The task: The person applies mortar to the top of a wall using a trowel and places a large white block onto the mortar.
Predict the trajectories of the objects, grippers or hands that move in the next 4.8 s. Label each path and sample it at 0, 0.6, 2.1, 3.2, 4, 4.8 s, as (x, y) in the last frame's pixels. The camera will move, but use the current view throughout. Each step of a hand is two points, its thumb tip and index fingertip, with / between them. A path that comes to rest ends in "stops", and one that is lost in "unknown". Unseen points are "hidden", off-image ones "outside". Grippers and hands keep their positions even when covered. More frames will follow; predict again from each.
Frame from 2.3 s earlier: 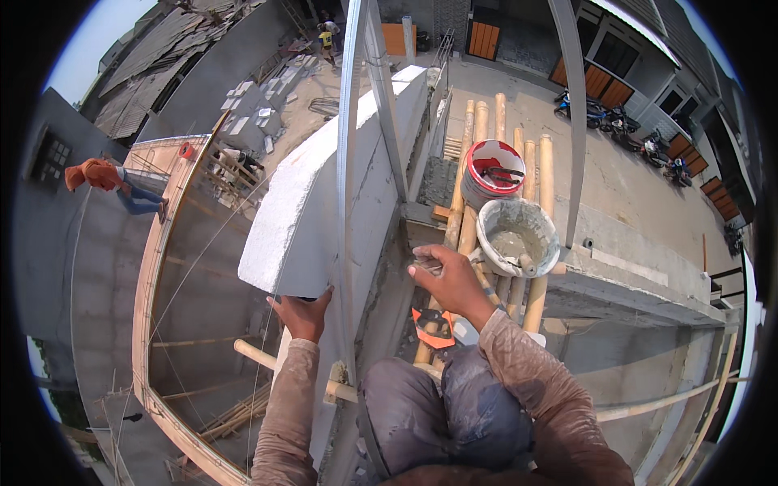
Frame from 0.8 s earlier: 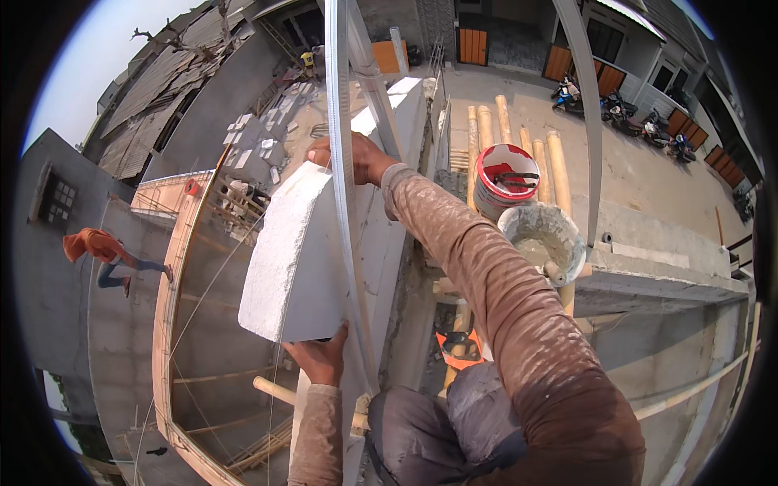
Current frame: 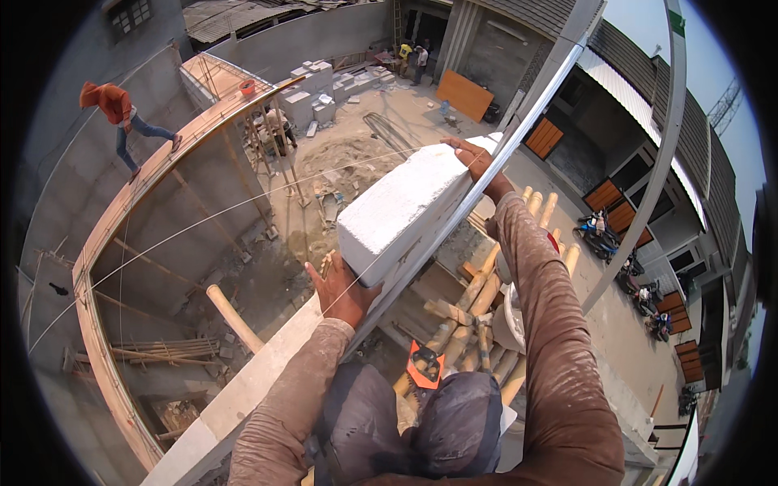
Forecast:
wooden-handled hatchet: (484, 343) (484, 343) (469, 341) (465, 337) (460, 311) (528, 194)
left hand: (376, 284)/(351, 252) (388, 270)/(339, 228) (354, 258)/(322, 224) (358, 261)/(330, 227) (356, 261)/(329, 226) (361, 281)/(337, 249)
right hand: (457, 152)/(444, 143) (460, 154)/(453, 146) (463, 357)/(469, 356) (461, 354)/(470, 351) (452, 328)/(464, 326) (520, 208)/(522, 211)

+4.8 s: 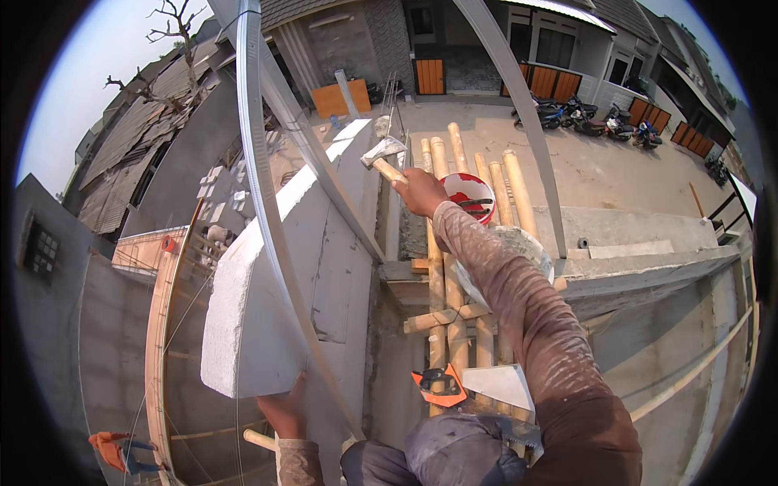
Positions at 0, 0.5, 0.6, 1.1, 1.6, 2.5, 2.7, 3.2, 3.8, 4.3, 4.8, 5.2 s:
large white block: (253, 316) (270, 326) (277, 325) (298, 316) (298, 316) (291, 310) (300, 319) (300, 320) (316, 329) stops
wooden-handled hatchet: (389, 168) (429, 244) (473, 303) (565, 376) (631, 428) (474, 173) (446, 171) (386, 164) (362, 140) (353, 137) stops
left hand: (301, 377)/(263, 366) (322, 386)/(299, 378) (324, 387)/(301, 377) (354, 414)/(305, 406) outside (244, 393)/(240, 406) (252, 389)/(241, 401) (264, 395)/(236, 400) (291, 424)/(243, 402) (293, 423)/(240, 391) (299, 431)/(245, 397) unknown
right hand: (395, 186)/(404, 184) (434, 261)/(444, 257) (477, 327)/(484, 319) (621, 472)/(628, 461) (630, 451)/(647, 437) (474, 175)/(482, 186) (417, 160)/(420, 171) (407, 156)/(410, 165) (379, 132)/(380, 133) (369, 126)/(369, 128) stops

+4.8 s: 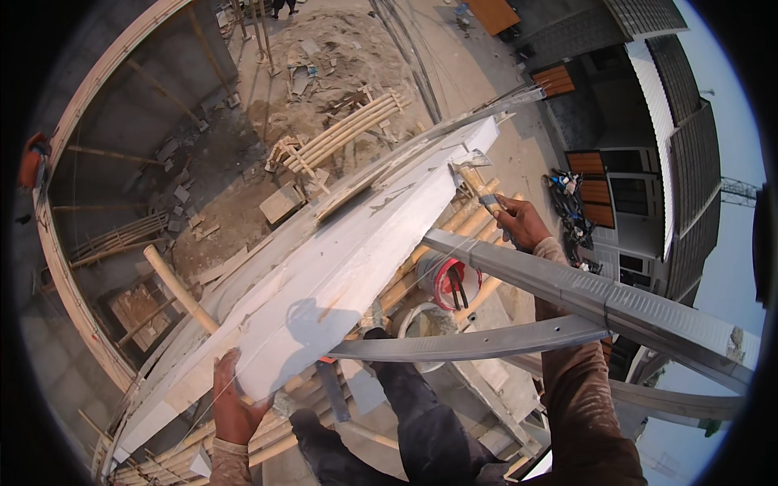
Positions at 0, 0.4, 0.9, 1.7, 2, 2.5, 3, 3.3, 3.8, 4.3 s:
large white block: (310, 313) (310, 314) (310, 315) (302, 309) (290, 302) (290, 295) (302, 273) (291, 261) (318, 264) (325, 271)
wooden-handled hatchet: (478, 185) (481, 183) (477, 189) (491, 230) (479, 315) (333, 391) (291, 364) (277, 384) (433, 367) hidden
right hand: (497, 214)/(495, 199) (498, 213)/(495, 197) (492, 215)/(490, 199) (483, 265)/(486, 260) (468, 350)/(473, 339) (358, 433)/(368, 414) (319, 406)/(328, 381) (309, 422)/(310, 395) (425, 409)/(429, 389) (448, 239)/(445, 234)

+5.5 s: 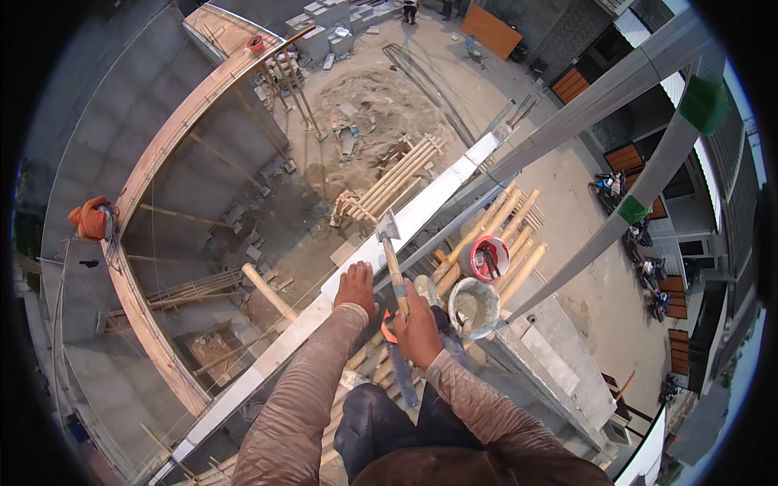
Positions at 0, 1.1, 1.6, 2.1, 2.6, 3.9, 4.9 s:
wooden-handled hatchet: (393, 259) (420, 291) (386, 287) (384, 286) (394, 265) (384, 221) (355, 218)
left hand: (376, 305)/(367, 264) (338, 303)/(322, 292) (346, 294)/(333, 281) (346, 294)/(333, 281) (361, 280)/(348, 267) (363, 288)/(350, 274) (360, 287)/(348, 272)
right hand: (402, 316)/(414, 283) (444, 328)/(442, 307) (414, 318)/(407, 295) (411, 317)/(406, 293) (421, 306)/(419, 282) (403, 211)/(405, 205) (379, 211)/(384, 206)

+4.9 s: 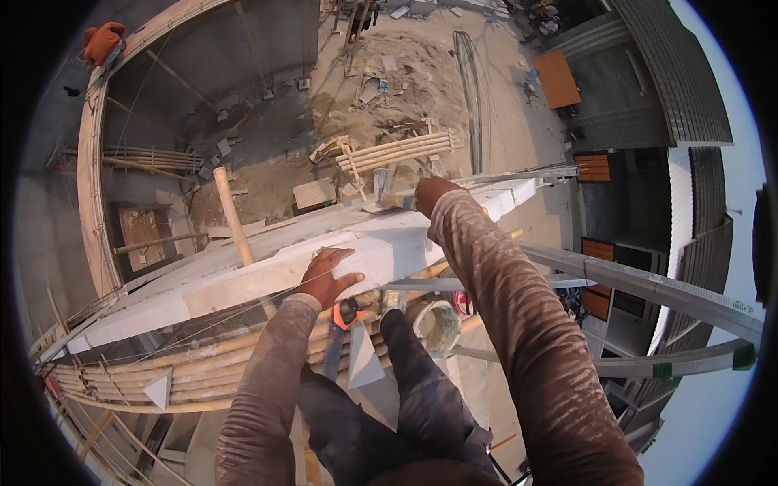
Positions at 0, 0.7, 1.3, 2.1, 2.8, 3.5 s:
large white block: (383, 250) (395, 252) (395, 249) stops
wooden-handled hatchet: (389, 197) (392, 294) (404, 311) (288, 416) (184, 422) (298, 427)
left hand: (359, 279)/(350, 253) (357, 273)/(346, 248) (352, 266)/(338, 242) (278, 422)/(269, 391) (195, 434)/(188, 424) (314, 437)/(306, 422)
right hand: (422, 206)/(426, 202) (395, 336)/(405, 327) (411, 357)/(421, 347) (342, 441)/(348, 418) (417, 331)/(430, 320) (370, 289)/(377, 278)

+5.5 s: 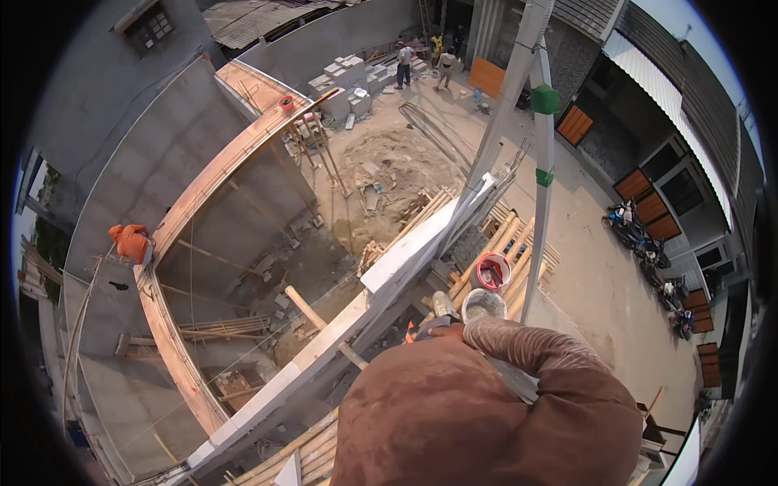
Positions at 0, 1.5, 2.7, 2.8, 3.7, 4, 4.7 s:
left hand: (353, 397)/(354, 404) (381, 428)/(384, 438) (349, 400)/(345, 408) (349, 404)/(344, 412) (402, 423)/(405, 429) (429, 427)/(430, 431) (341, 429)/(332, 423)
right hand: (431, 329)/(438, 339) (461, 337)/(457, 319) (445, 330)/(461, 336) (453, 340)/(467, 347) (429, 286)/(432, 280) (393, 305)/(400, 301) (430, 336)/(436, 332)

